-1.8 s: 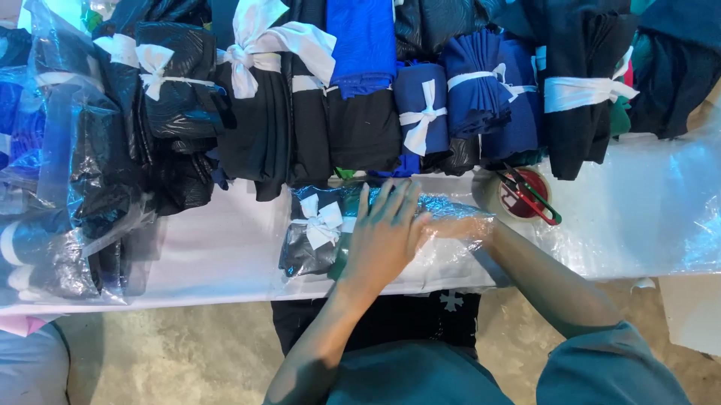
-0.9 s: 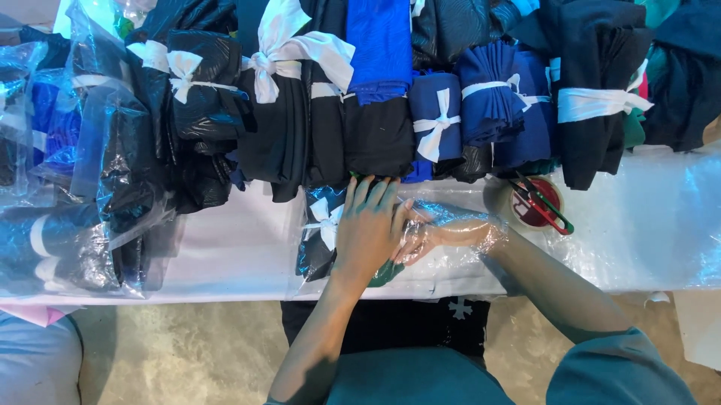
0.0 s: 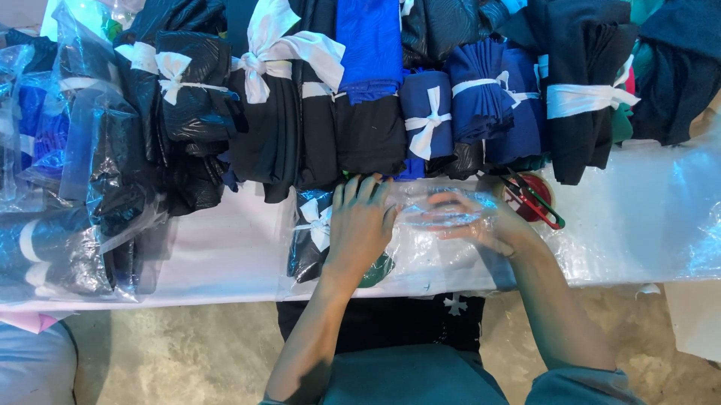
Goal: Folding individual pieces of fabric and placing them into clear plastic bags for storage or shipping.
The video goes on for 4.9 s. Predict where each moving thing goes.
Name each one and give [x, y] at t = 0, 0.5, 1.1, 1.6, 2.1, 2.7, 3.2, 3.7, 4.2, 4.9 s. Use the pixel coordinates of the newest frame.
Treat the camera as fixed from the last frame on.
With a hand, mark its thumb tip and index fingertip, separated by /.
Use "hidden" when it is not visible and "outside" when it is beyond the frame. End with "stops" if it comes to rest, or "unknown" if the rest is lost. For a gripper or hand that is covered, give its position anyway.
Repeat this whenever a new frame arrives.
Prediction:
clear plastic bag with green and black fabric rolls: [377, 236] [380, 234] [384, 233] [379, 238] [382, 237] [400, 197] [409, 166] [397, 172] [403, 191] [400, 205]
left hand: [397, 205]/[391, 187] [385, 202]/[383, 182] [394, 194]/[388, 191] [392, 201]/[389, 181] [385, 199]/[385, 196] [361, 152]/[361, 155] [333, 147]/[335, 152] [322, 166]/[327, 176] [365, 178]/[364, 168] [348, 176]/[351, 171]
right hand: [460, 198]/[436, 193] [480, 203]/[469, 201] [505, 185]/[499, 174] [419, 233]/[412, 205] [438, 239]/[432, 210] [495, 186]/[487, 166] [506, 183]/[560, 136] [432, 178]/[426, 160] [443, 165]/[432, 162] [452, 169]/[450, 157]

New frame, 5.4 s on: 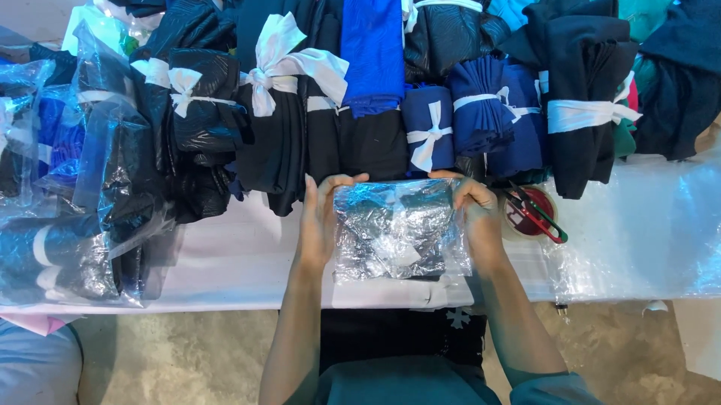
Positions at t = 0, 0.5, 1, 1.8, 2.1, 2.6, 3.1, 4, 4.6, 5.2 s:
clear plastic bag with green and black fabric rolls: [400, 230] [401, 228] [386, 207] [391, 200] [391, 200] [388, 198] [386, 198] [399, 226] [410, 227] [390, 241]
left hand: [316, 183]/[344, 190] [371, 221]/[353, 188] [359, 205]/[349, 188] [384, 223]/[358, 184] [382, 220]/[356, 185] [382, 219]/[360, 184] [379, 217]/[358, 184] [394, 228]/[387, 192] [346, 198]/[360, 179] [386, 209]/[373, 198]
right hand: [458, 202]/[462, 215] [469, 200]/[464, 208] [420, 228]/[444, 178] [424, 218]/[463, 194] [440, 227]/[438, 224] [401, 242]/[392, 235] [404, 242]/[397, 242] [382, 292]/[386, 240] [422, 274]/[434, 209] [428, 237]/[417, 240]

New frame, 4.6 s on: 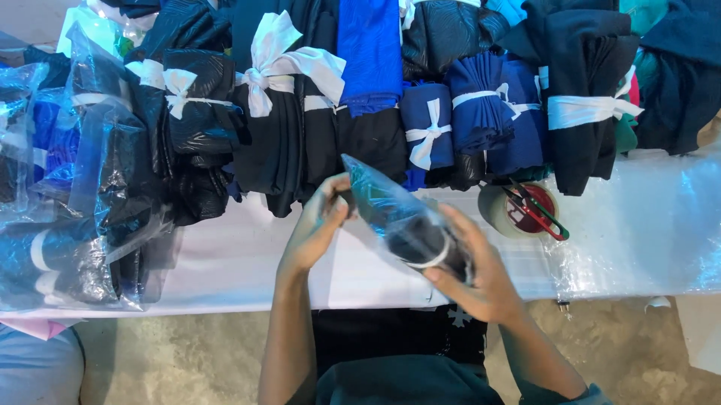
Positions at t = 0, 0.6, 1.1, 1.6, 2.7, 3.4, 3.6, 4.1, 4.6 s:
clear plastic bag with green and black fabric rolls: [408, 225] [388, 240] [390, 237] [386, 237] [392, 236] stops
left hand: [342, 198]/[357, 178] [383, 208]/[370, 197] [379, 194]/[345, 191] [384, 197]/[347, 196] [427, 250]/[413, 192] [430, 255]/[408, 191] [431, 255]/[408, 190] [429, 254]/[407, 191] [429, 251]/[426, 205]
right hand: [421, 273]/[432, 207] [426, 235]/[415, 238] [415, 228]/[426, 238] [429, 228]/[428, 222] [426, 226]/[413, 220] [422, 231]/[397, 231] [423, 232]/[398, 229] [424, 231]/[396, 230] [450, 215]/[432, 216]

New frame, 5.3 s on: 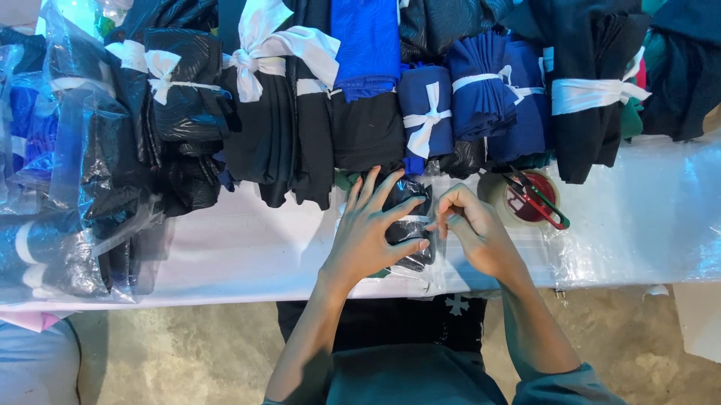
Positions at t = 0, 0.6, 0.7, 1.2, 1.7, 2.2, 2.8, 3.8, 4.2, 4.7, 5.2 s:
left hand: [429, 241]/[425, 201] [428, 240]/[425, 201] [429, 241]/[426, 200] [428, 240]/[426, 201] [427, 240]/[425, 201] [427, 241]/[426, 201] [428, 242]/[426, 204] [428, 248]/[420, 190] [426, 243]/[413, 208] [407, 219]/[414, 213] [402, 212]/[408, 204]
right hand: [450, 211]/[439, 217] [450, 215]/[444, 215] [448, 215]/[443, 212] [447, 206]/[443, 202] [440, 201]/[434, 201] [423, 219]/[429, 234] [413, 223]/[422, 238] [423, 199]/[425, 215] [412, 209]/[425, 221] [421, 216]/[433, 219] [427, 207]/[428, 200]

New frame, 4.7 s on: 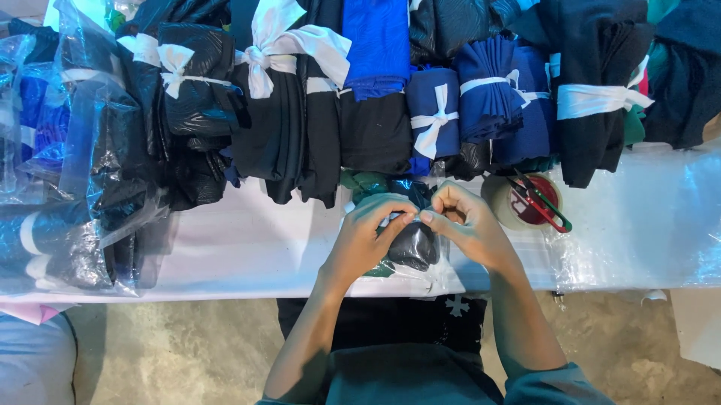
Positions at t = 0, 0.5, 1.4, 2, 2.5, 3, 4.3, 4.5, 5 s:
clear plastic bag with green and black fabric rolls: [394, 225] [397, 225] [396, 225] [392, 230] [394, 220] [373, 219] [402, 244] [395, 245] [409, 242]
left hand: [413, 218]/[420, 212] [408, 210]/[414, 203] [405, 211]/[397, 193] [380, 204]/[354, 211] [370, 207]/[372, 192] [396, 193]/[385, 182] [419, 223]/[405, 192] [410, 212]/[395, 192] [396, 199]/[392, 193]
right hand: [427, 215]/[438, 219] [433, 206]/[434, 199] [440, 198]/[436, 201] [412, 224]/[431, 184] [437, 212]/[450, 177] [415, 223]/[443, 168] [412, 212]/[417, 163] [417, 209]/[426, 158] [431, 189]/[427, 180]

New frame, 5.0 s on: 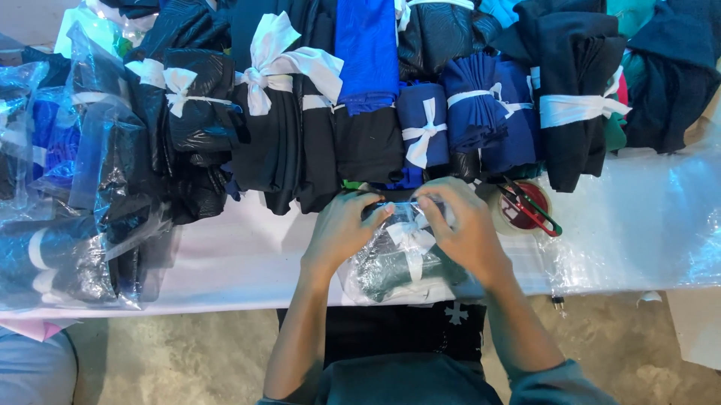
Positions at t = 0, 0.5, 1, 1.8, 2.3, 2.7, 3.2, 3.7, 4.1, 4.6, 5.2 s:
clear plastic bag with green and black fabric rolls: [403, 250] [405, 249] [403, 249] [402, 250] [401, 250] [400, 250] [400, 250] [400, 248] [399, 248] [396, 244] [414, 231]
left hand: [390, 208]/[387, 203] [396, 201]/[395, 201] [395, 205]/[399, 202] [400, 211]/[401, 205] [398, 211]/[397, 202] [397, 210]/[396, 201] [397, 209]/[396, 201] [396, 208]/[395, 200] [396, 208]/[395, 201] [383, 204]/[383, 198] [368, 196]/[362, 180]
right hand: [423, 198]/[419, 189] [406, 199]/[408, 203] [403, 205]/[410, 199] [399, 209]/[399, 214] [404, 201]/[397, 199] [418, 198]/[407, 194] [411, 205]/[408, 205] [405, 198]/[402, 204] [406, 195]/[402, 203] [430, 213]/[433, 189] [435, 243]/[440, 206]

